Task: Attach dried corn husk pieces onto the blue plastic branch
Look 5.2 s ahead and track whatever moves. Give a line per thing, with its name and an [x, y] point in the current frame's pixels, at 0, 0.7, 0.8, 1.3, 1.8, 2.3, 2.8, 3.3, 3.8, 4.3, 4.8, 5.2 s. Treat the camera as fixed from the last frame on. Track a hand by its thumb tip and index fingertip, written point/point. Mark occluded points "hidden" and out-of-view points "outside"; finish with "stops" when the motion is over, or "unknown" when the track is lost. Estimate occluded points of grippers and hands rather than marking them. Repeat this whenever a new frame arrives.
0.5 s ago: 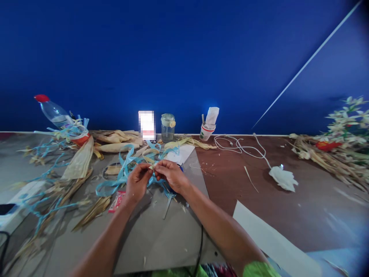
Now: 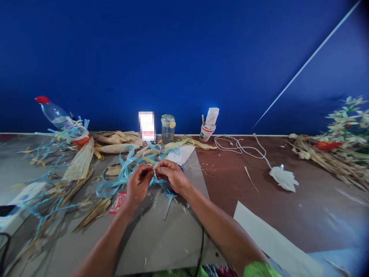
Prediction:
small corn husk flower piece: [155, 166] [154, 167] [154, 167] [152, 167] [152, 168] [151, 166] [151, 165] [146, 165] [143, 163] [138, 162] [138, 163] [141, 163]
left hand: [154, 171]/[152, 170] [152, 170]/[152, 172] [153, 170]/[152, 172] [149, 170]/[148, 170] [151, 171]/[149, 171] [150, 169]/[147, 169] [149, 167]/[145, 167] [149, 168]/[147, 168] [146, 167]/[144, 165] [140, 165]/[137, 166] [140, 166]/[137, 165] [143, 166]/[142, 165]
right hand: [156, 169]/[157, 170] [156, 169]/[159, 170] [156, 170]/[160, 170] [159, 167]/[161, 170] [156, 168]/[160, 169] [162, 161]/[164, 166] [156, 171]/[156, 169] [153, 174]/[152, 173] [165, 159]/[168, 170] [158, 169]/[159, 171] [162, 169]/[160, 161] [165, 161]/[164, 157]

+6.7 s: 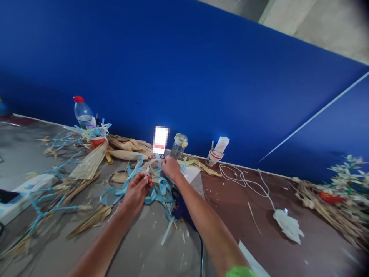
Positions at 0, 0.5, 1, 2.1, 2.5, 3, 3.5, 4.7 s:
long pale corn husk strip: [155, 162] [174, 155] [163, 171] [171, 173] [160, 171] [161, 174] [164, 176] [159, 173]
black-handled scissors: hidden [178, 189] [178, 189] [178, 189] [178, 189] [178, 189] [179, 191] [184, 195]
dark blue glue gun: [182, 209] [182, 209] [182, 209] [182, 209] [182, 209] [192, 218] [200, 224] [200, 224]
left hand: [150, 176]/[147, 177] [150, 177]/[148, 176] [155, 178]/[155, 173] [162, 184]/[156, 185] [157, 180]/[150, 180] [158, 181]/[150, 181] [160, 183]/[153, 183] [157, 179]/[149, 180]
right hand: [164, 163]/[163, 163] [182, 155]/[182, 156] [172, 171]/[171, 167] [187, 164]/[187, 162] [179, 176]/[181, 167] [172, 205]/[176, 208] [182, 192]/[181, 190] [182, 198]/[175, 192]

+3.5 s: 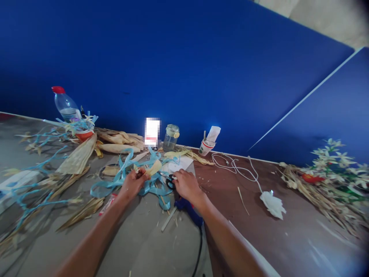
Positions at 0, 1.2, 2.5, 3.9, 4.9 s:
black-handled scissors: [170, 180] [171, 182] [159, 182] [169, 166] [160, 168]
right hand: [175, 182]/[174, 180] [172, 186]/[166, 182] [158, 189]/[156, 187] [162, 175]/[166, 166] [154, 175]/[157, 165]

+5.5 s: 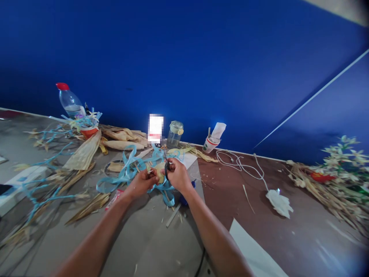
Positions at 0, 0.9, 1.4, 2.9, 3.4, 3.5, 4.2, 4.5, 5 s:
long pale corn husk strip: [157, 171] [156, 167] [155, 167] [145, 158] stops
black-handled scissors: [167, 164] [164, 165] [164, 165] [153, 178] stops
left hand: [162, 177]/[156, 178] [161, 174]/[155, 172] [159, 173]/[153, 172] [149, 167]/[144, 168] stops
right hand: [163, 170]/[164, 161] [160, 171]/[162, 161] [161, 172]/[162, 161] [149, 186]/[147, 180] [148, 186]/[147, 182] stops

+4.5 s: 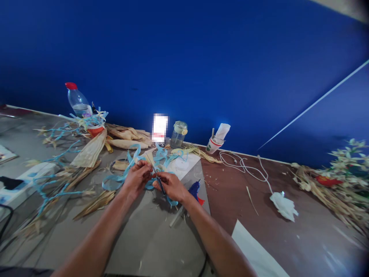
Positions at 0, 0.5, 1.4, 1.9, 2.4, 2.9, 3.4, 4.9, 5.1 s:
long pale corn husk strip: [149, 157] [148, 157] [146, 158] [167, 170] [164, 168] [160, 167] [161, 168] [164, 170] [165, 169]
black-handled scissors: [157, 177] [157, 177] [160, 174] [175, 161] [176, 162] [168, 164] [171, 163] [169, 164] [173, 162]
left hand: [153, 166]/[148, 167] [152, 166]/[147, 166] [152, 166]/[147, 167] [167, 176]/[163, 177] [165, 170]/[160, 173] [159, 167]/[155, 169] [158, 166]/[156, 167] [167, 172]/[165, 177] [168, 174]/[165, 177]
right hand: [152, 184]/[149, 181] [151, 185]/[149, 180] [155, 178]/[155, 178] [166, 166]/[170, 160] [167, 167]/[173, 160] [163, 171]/[166, 162] [165, 169]/[169, 159] [167, 170]/[168, 159] [169, 169]/[171, 158]

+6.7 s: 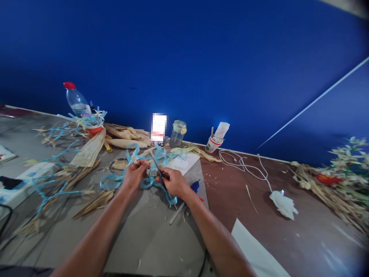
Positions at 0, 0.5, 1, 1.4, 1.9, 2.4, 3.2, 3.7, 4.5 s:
long pale corn husk strip: [149, 162] [161, 167] [157, 166] [155, 165] [155, 167] [154, 167] [156, 166] [162, 168] [150, 164]
black-handled scissors: [159, 172] [169, 162] [166, 167] [169, 171] [168, 175] [169, 176] [172, 164] [172, 162] [154, 172]
left hand: [151, 161]/[148, 166] [163, 170]/[159, 171] [158, 169]/[155, 169] [156, 169]/[154, 167] [155, 170]/[153, 169] [155, 168]/[151, 170] [158, 168]/[154, 169] [162, 170]/[157, 171] [153, 163]/[149, 164]
right hand: [158, 178]/[155, 176] [166, 168]/[167, 159] [163, 173]/[163, 165] [170, 179]/[165, 176] [172, 185]/[166, 179] [173, 186]/[168, 185] [166, 171]/[168, 159] [168, 167]/[170, 158] [153, 181]/[151, 173]

